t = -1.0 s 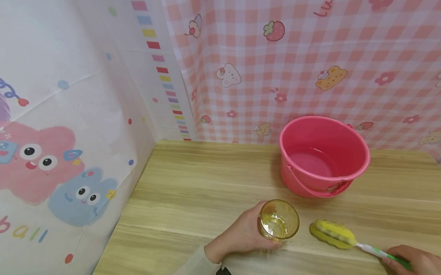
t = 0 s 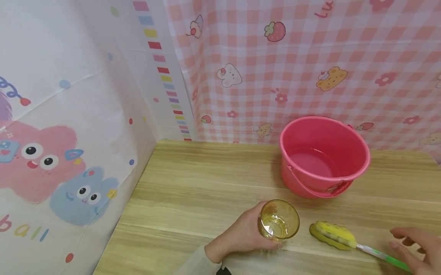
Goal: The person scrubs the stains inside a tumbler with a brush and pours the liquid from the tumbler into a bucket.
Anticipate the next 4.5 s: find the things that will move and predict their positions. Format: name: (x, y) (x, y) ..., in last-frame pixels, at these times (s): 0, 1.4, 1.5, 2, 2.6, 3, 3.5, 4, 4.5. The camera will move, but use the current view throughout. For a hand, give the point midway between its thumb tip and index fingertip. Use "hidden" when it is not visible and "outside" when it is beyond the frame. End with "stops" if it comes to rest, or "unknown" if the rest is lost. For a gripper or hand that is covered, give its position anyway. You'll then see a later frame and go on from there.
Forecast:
amber transparent tumbler: (278, 222) (278, 222) (278, 222) (278, 222) (278, 222) (278, 222) (279, 222) (276, 217) (270, 204)
left hand: (278, 221) (278, 221) (278, 221) (278, 221) (278, 221) (278, 222) (278, 221) (277, 215) (270, 203)
right hand: (382, 231) (372, 168) (369, 165) (360, 155) (355, 153) stops

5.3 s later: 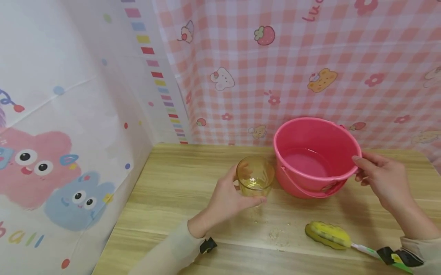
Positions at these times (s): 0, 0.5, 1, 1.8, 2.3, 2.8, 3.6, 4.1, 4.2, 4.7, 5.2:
amber transparent tumbler: (255, 177) (253, 164) (248, 150) (250, 129) (257, 128) (265, 133) (268, 137) stops
left hand: (258, 179) (255, 166) (250, 153) (250, 132) (257, 131) (262, 136) (266, 139) (268, 139) stops

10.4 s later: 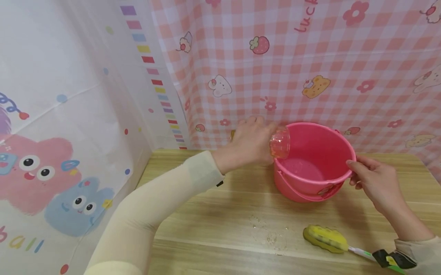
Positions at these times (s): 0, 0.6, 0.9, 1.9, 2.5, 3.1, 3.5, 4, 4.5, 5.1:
amber transparent tumbler: (271, 141) (271, 141) (271, 141) (269, 140) (264, 134) (258, 144) (259, 158) (260, 177) (269, 198) (277, 218)
left hand: (274, 142) (276, 143) (275, 144) (274, 141) (263, 135) (256, 148) (258, 161) (262, 177) (269, 197) (277, 217)

